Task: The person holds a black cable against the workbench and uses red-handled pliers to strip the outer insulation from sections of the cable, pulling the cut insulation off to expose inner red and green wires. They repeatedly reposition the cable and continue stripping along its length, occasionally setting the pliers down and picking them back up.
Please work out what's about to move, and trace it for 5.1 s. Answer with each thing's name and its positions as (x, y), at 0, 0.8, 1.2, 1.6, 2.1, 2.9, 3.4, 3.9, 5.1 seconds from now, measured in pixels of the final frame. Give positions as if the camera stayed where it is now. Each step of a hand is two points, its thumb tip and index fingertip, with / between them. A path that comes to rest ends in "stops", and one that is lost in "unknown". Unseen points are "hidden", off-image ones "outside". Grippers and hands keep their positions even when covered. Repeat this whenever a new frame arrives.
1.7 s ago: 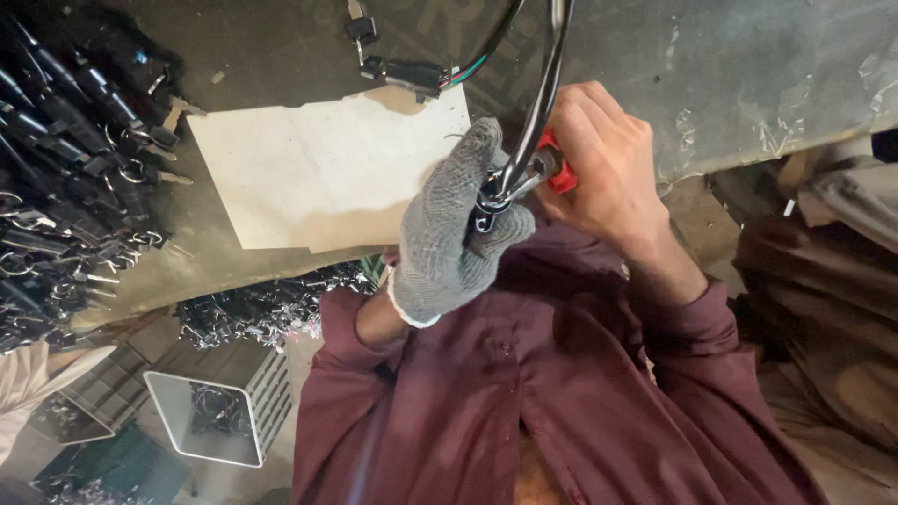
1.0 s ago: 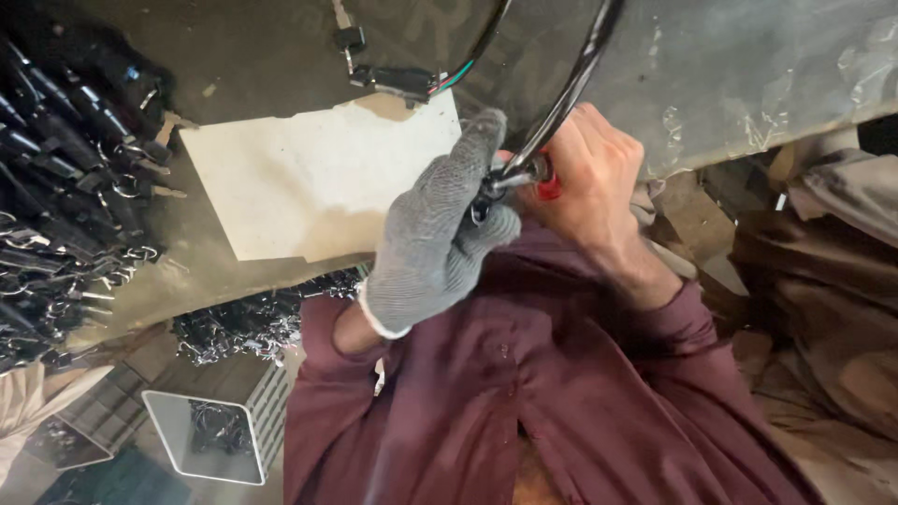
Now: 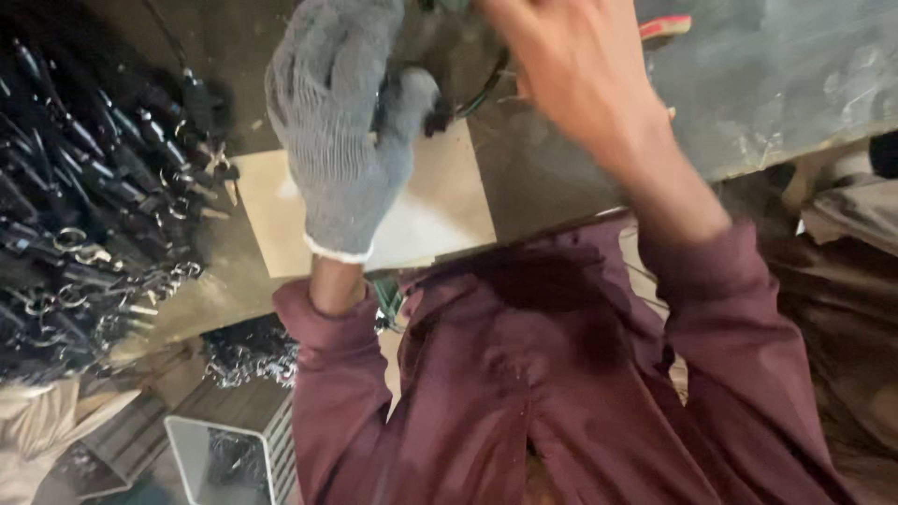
red-handled pliers: (657, 34) (657, 34) (657, 34) (657, 34) (657, 34) (657, 34) (657, 34) (657, 34) (576, 176)
black cable with key switch: (428, 7) (485, 291) (507, 182) (680, 273) (470, 104) (409, 165) (469, 137) (400, 300) (628, 114)
left hand: (434, 102)/(404, 33) (496, 222)/(504, 190) (493, 187)/(512, 168) (647, 304)/(661, 293) (476, 147)/(491, 109) (532, 211)/(509, 170) (543, 215)/(540, 166) (527, 262)/(528, 232) (521, 216)/(527, 153)

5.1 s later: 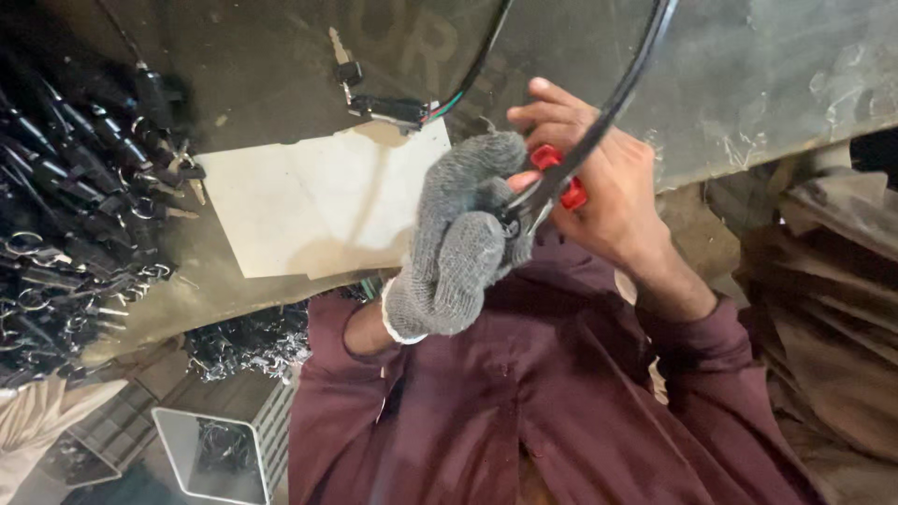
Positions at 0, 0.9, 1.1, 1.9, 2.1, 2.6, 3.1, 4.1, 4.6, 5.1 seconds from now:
red-handled pliers: (554, 180) (555, 195) (552, 191) (541, 196) (543, 183) (612, 93) (688, 57) stops
black cable with key switch: (606, 119) (557, 123) (562, 118) (615, 153) (559, 114) (382, 87) (156, 52) stops
black cable with key switch: (483, 56) (483, 56) (483, 56) (483, 56) (483, 56) (483, 56) (564, 128) (639, 319) (456, 104) (349, 221)
left hand: (498, 220)/(507, 150) (518, 219)/(490, 155) (505, 209)/(494, 154) (513, 252)/(525, 172) (486, 230)/(487, 148) (380, 151)/(304, 71) (479, 224)/(488, 212) (604, 326)/(615, 315) (466, 177)/(486, 146) (514, 220)/(483, 183)
right hand: (516, 177)/(550, 155) (533, 189)/(553, 157) (543, 192)/(561, 169) (512, 191)/(532, 170) (514, 180)/(547, 167) (569, 132)/(651, 48) (566, 181)/(516, 186) (897, 247)/(666, 196) (590, 99)/(549, 51) (526, 203)/(522, 157)

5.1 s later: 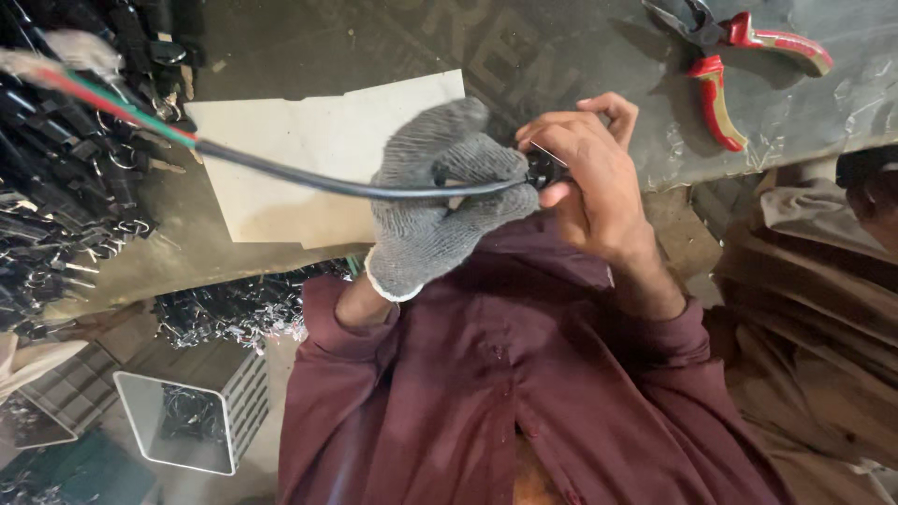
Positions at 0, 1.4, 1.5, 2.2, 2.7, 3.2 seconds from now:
red-handled pliers: (724, 48) (724, 48) (724, 48) (703, 56) (572, 153) (562, 154)
black cable with key switch: (365, 189) (362, 274) (476, 224) (542, 88) (671, 113) (607, 92)
left hand: (526, 204)/(498, 163) (523, 260)/(540, 229) (528, 231)/(539, 207) (510, 158)/(522, 133) (522, 207)/(520, 139) (534, 228)/(518, 131)
right hand: (539, 187)/(539, 139) (533, 254)/(490, 226) (529, 238)/(485, 194) (656, 86)/(738, 46) (525, 141)/(562, 121) (530, 156)/(559, 135)

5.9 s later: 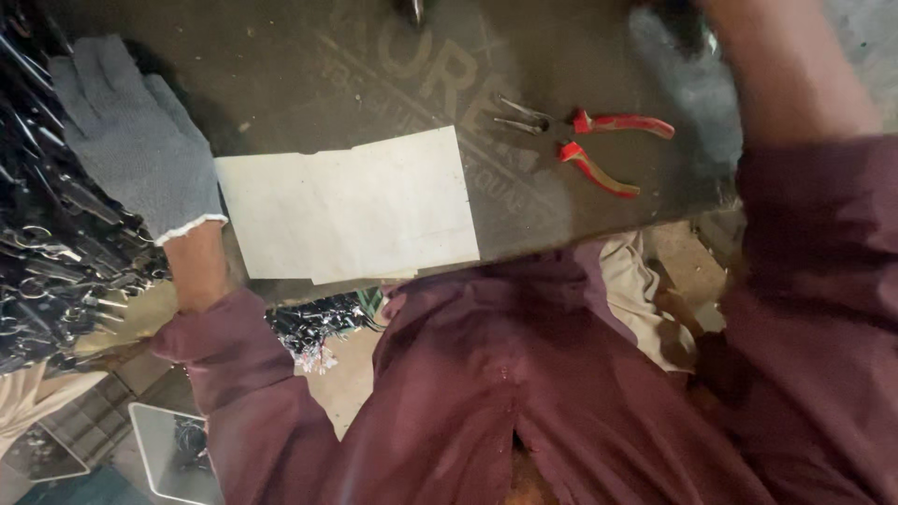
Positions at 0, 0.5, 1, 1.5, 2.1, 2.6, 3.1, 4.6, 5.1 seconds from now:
black cable with key switch: hidden hidden (454, 143) (459, 368) (502, 243) (630, 289) (361, 166) (369, 213) (431, 118)
left hand: (148, 93)/(104, 49) (397, 63)/outside (485, 146)/(493, 91) (452, 271)/(492, 248) (499, 291)/(505, 223) (554, 319)/(559, 290) (475, 192)/(460, 162) (518, 278)/(527, 246) (455, 184)/(470, 151)

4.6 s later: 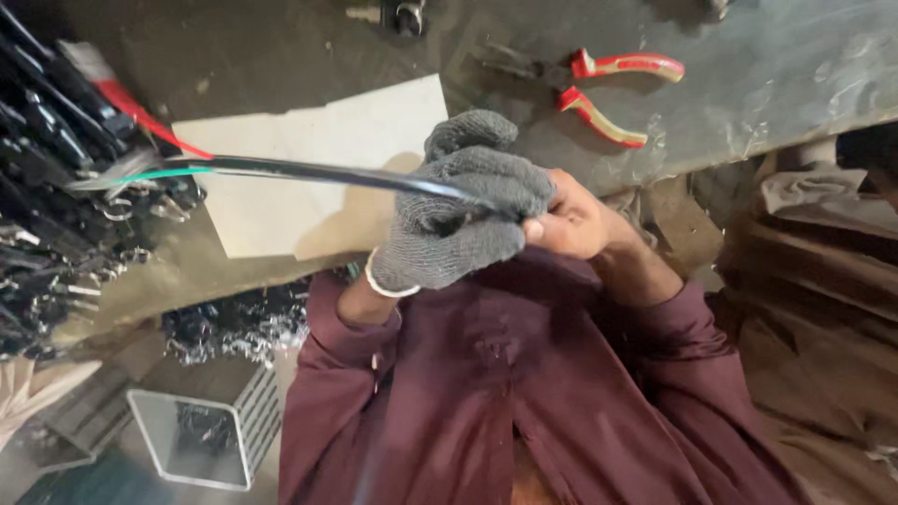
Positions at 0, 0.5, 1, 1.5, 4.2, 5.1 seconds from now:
red-handled pliers: (578, 81) (578, 81) (606, 149) (556, 160) (556, 76) (556, 76)
black cable with key switch: (351, 175) (413, 57) (608, 100) (600, 115) (63, 55) (63, 55)
black cable with key switch: hidden hidden hidden hidden (468, 82) (419, 216)
left hand: (517, 242)/(526, 207) (445, 141)/(459, 103) (518, 194)/(535, 147) (509, 179)/(507, 99) (444, 100)/(370, 7) (413, 181)/(417, 160)
right hand: (527, 232)/(484, 202) (493, 204)/(550, 83) (547, 158)/(559, 133) (504, 156)/(556, 135) (549, 69)/(557, 20) (446, 249)/(460, 241)

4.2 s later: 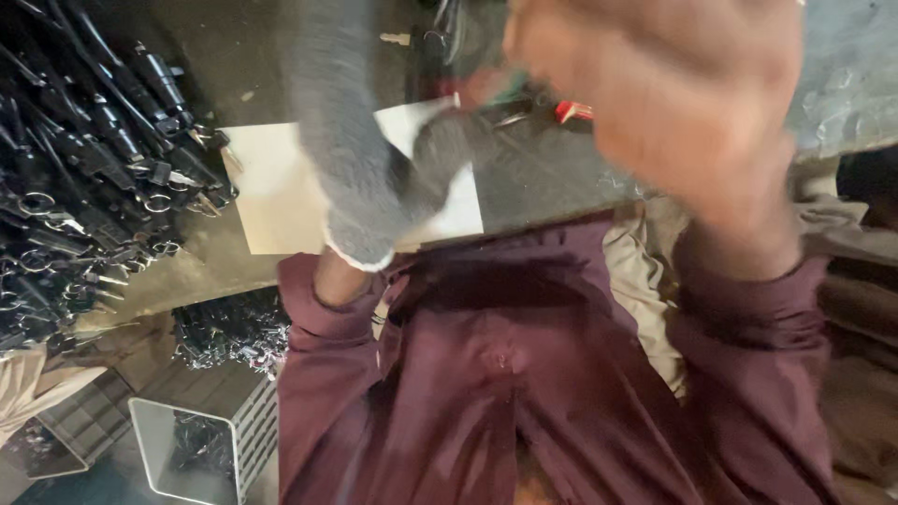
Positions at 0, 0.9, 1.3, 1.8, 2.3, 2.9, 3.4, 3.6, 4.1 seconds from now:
black cable with key switch: (484, 91) (433, 216) (626, 241) (619, 145) (356, 130) (343, 160) (358, 153) (361, 140) (385, 128)
left hand: (462, 105)/(404, 23) (430, 182)/(434, 165) (602, 289)/(595, 227) (525, 217)/(559, 199) (493, 171)/(482, 144) (504, 190)/(490, 158) (514, 205)/(487, 159) (510, 195)/(491, 143) (528, 214)/(530, 159)
right hand: (556, 85)/(564, 41) (457, 248)/(470, 243) (668, 257)/(653, 207) (822, 26)/outside (511, 182)/(524, 129) (528, 183)/(532, 137) (517, 197)/(517, 155) (530, 185)/(521, 149) (517, 189)/(494, 173)

